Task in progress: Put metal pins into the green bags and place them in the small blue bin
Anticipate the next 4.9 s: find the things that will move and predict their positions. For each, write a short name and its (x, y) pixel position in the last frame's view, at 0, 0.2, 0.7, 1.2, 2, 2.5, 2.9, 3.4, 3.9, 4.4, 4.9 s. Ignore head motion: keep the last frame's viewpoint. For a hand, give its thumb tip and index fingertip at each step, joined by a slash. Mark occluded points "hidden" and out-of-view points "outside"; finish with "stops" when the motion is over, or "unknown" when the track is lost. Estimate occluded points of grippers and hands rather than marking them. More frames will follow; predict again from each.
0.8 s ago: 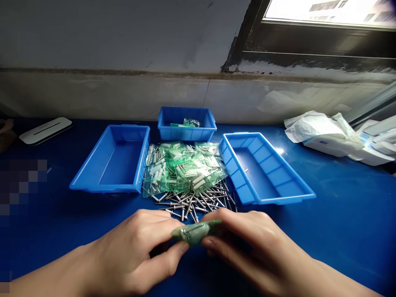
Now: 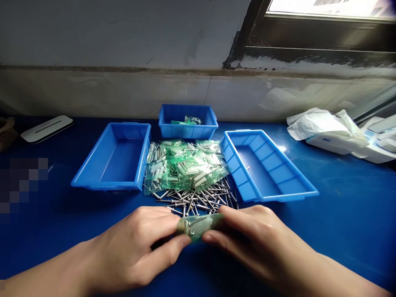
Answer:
small green plastic bag with parts: (198, 227) (198, 227) (198, 227) (193, 224) (196, 238) (208, 235) (199, 221) (197, 226) (212, 235) (206, 241) (197, 241)
left hand: (184, 234)/(182, 256) (186, 233)/(185, 255) (191, 236)/(186, 255) (189, 238)/(181, 258) (204, 277)/(201, 262) (178, 229)/(189, 215) (179, 227)/(192, 238) (184, 233)/(185, 243) (190, 254)/(207, 237) (182, 239)/(185, 251) (181, 248)/(176, 262)
right hand: (203, 230)/(215, 245) (204, 230)/(218, 247) (206, 229)/(229, 251) (209, 230)/(217, 244) (198, 282)/(206, 261) (229, 252)/(210, 260) (210, 232)/(215, 247) (208, 236)/(215, 254) (203, 258)/(215, 251) (230, 241)/(213, 249) (216, 240)/(206, 241)

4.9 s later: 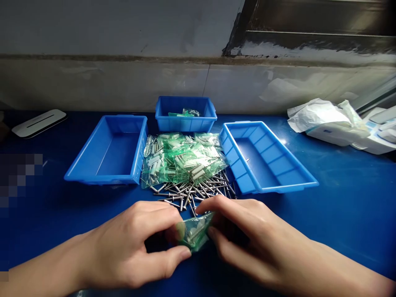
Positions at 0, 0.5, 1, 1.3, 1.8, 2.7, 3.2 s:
small green plastic bag with parts: (195, 232) (190, 222) (201, 208) (203, 204) (198, 211) (196, 217) (196, 218)
left hand: (179, 239)/(173, 253) (185, 240)/(184, 249) (179, 227)/(179, 241) (176, 234)/(183, 241) (175, 232)/(182, 232) (176, 227)/(184, 239) (179, 228)/(180, 241)
right hand: (214, 231)/(204, 232) (202, 242)/(206, 236) (220, 218)/(218, 237) (221, 219)/(213, 232) (210, 214)/(200, 227) (207, 218)/(211, 237) (201, 225)/(210, 244)

